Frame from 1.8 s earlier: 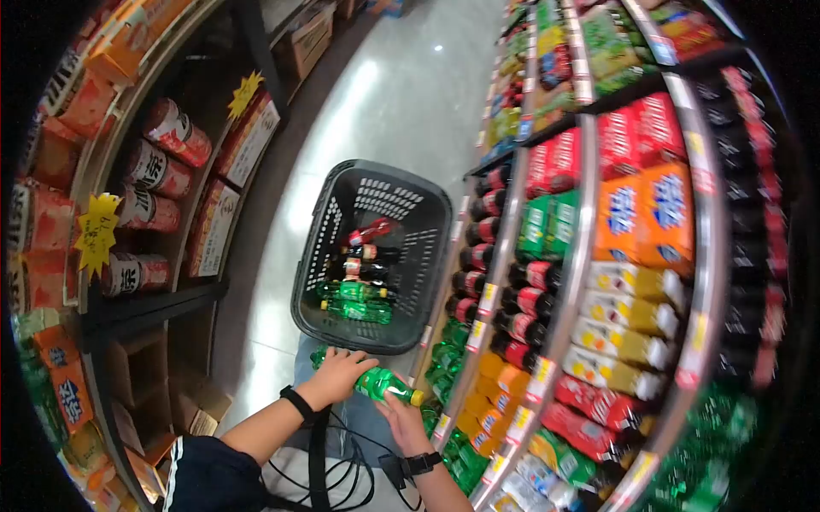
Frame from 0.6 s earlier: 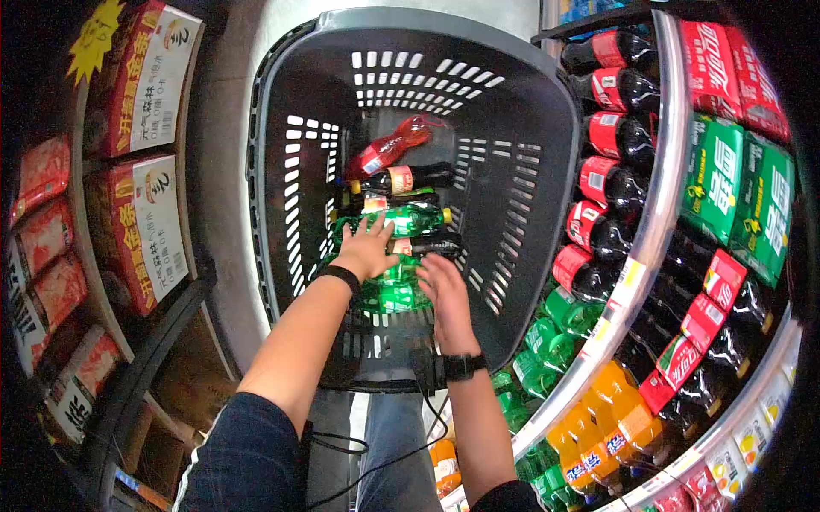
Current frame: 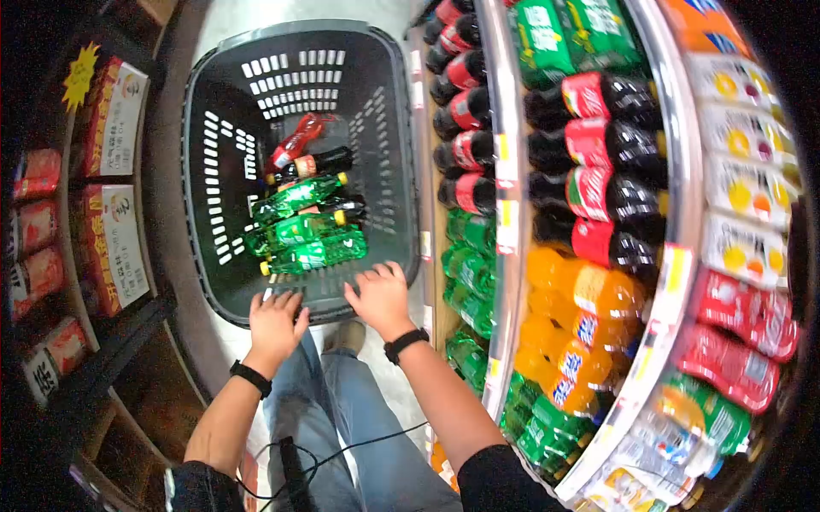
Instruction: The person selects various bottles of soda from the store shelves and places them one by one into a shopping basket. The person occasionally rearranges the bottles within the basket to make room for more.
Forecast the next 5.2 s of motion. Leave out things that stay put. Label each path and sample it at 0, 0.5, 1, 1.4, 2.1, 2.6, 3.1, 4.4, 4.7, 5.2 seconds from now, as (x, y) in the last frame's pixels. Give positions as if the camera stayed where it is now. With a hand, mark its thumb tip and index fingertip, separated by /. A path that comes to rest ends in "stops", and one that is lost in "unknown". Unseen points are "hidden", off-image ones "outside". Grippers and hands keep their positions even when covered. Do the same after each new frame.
dark gray shopping basket: (302, 177) (315, 219) (320, 259) (326, 272) (320, 278) (319, 275) (320, 255) (321, 246) stops
left hand: (307, 312)/(298, 298) (317, 339)/(310, 328) (321, 361)/(315, 350) (318, 369)/(315, 357) (316, 367)/(313, 358) (316, 370)/(312, 362) (318, 378)/(311, 366) (500, 376)/(517, 359) (545, 395)/(566, 368) (536, 388)/(556, 364)
right hand: (349, 285)/(361, 284) (365, 319)/(371, 320) (368, 346)/(374, 348) (369, 357)/(374, 358) (367, 353)/(372, 354) (366, 354)/(372, 355) (365, 362)/(370, 363) (520, 418)/(549, 401) (552, 428)/(582, 413) (562, 417)/(572, 404)

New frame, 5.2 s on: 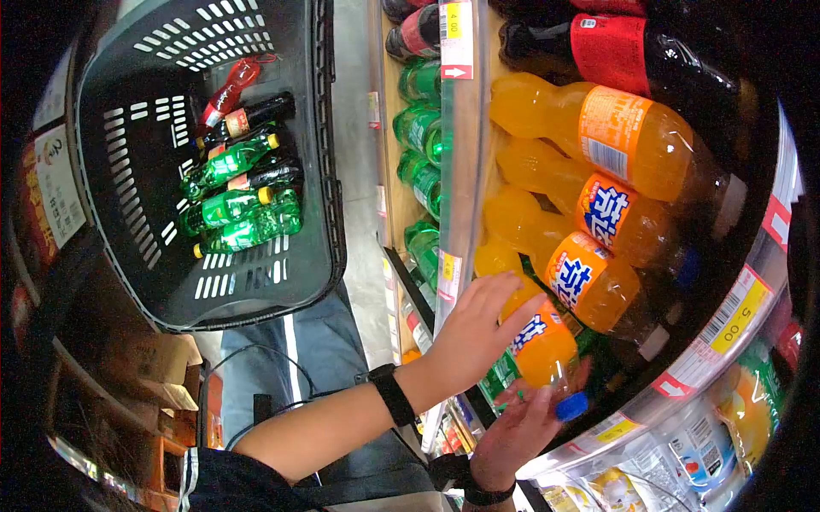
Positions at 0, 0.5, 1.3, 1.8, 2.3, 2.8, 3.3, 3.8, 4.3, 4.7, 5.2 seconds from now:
orange Fanta bottle with blue cap: (532, 330) (388, 349) (204, 178) (225, 153) (236, 112) stops
orange Fanta bottle with white cap: (573, 266) (573, 266) (573, 266) (573, 266) (573, 266) (573, 266) (573, 266) (567, 272) (481, 347) (221, 238) (216, 163)
left hand: (503, 331)/(532, 293) (386, 357)/(373, 288) (172, 198)/(169, 163) (209, 182)/(196, 141) (222, 185)/(218, 154) (241, 173)/(242, 162) (529, 319)/(575, 259) (520, 307)/(546, 225) (463, 346)/(493, 253) (208, 255)/(194, 189) (205, 176)/(198, 139)
right hand: (541, 388)/(563, 363) (352, 410)/(425, 373) (204, 176)/(217, 162) (226, 143)/(237, 142) (248, 160)/(250, 141) (244, 192)/(249, 172) (539, 383)/(583, 359) (616, 332)/(616, 312) (367, 437)/(494, 400) (217, 296)/(251, 234) (247, 143)/(260, 135)

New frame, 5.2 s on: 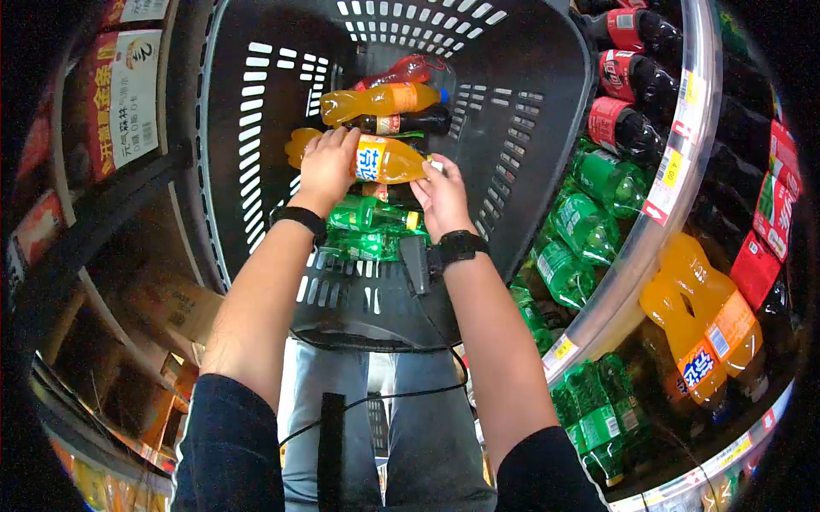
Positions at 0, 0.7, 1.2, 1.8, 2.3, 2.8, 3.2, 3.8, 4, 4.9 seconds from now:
orange Fanta bottle with white cap: (364, 157) (374, 127) stops
orange Fanta bottle with blue cap: (688, 352) (688, 352) (688, 352) (662, 378) (530, 363) (388, 91) (384, 52) stops
orange Fanta bottle with white cap: (720, 314) (720, 314) (720, 314) (720, 314) (720, 314) (720, 314) (720, 314) (720, 314) (720, 314) (648, 395)
left hand: (350, 169)/(357, 125) (386, 179)/(385, 159) (649, 364)/(690, 337) (632, 386)/(673, 349) (496, 321)/(554, 280) (359, 112)/(370, 59) (354, 110)/(350, 73) (509, 194)/(516, 171) (636, 304)/(670, 273) (650, 368)/(691, 326)
right hand: (424, 161)/(434, 154) (426, 187)/(420, 178) (696, 404)/(694, 395) (666, 409)/(683, 413) (491, 438)/(602, 414) (420, 78)/(428, 85) (415, 56)/(416, 70) (609, 293)/(616, 269) (718, 372)/(726, 371) (585, 431)/(681, 460)

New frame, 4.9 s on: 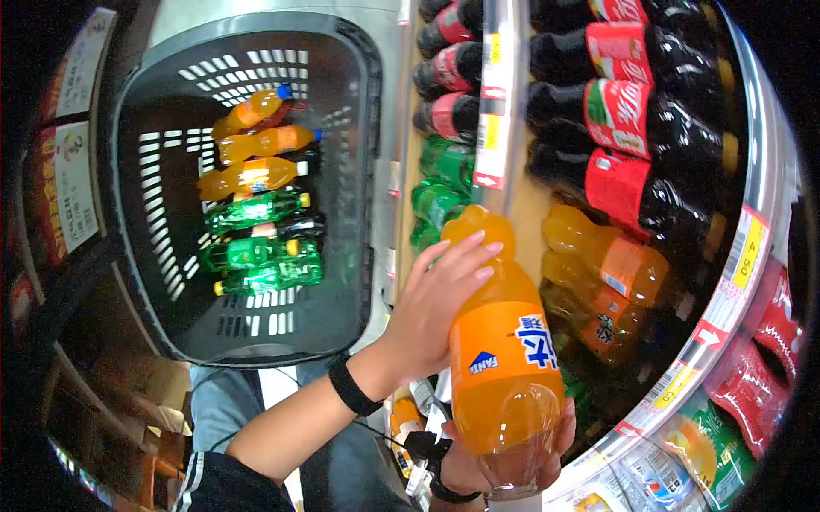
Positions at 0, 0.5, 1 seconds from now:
orange Fanta bottle with white cap: (502, 352) (256, 216) (241, 160)
left hand: (487, 324)/(492, 268) (232, 234)/(218, 183) (219, 186)/(218, 166)
right hand: (425, 397)/(531, 415) (211, 232)/(267, 186) (247, 147)/(271, 147)

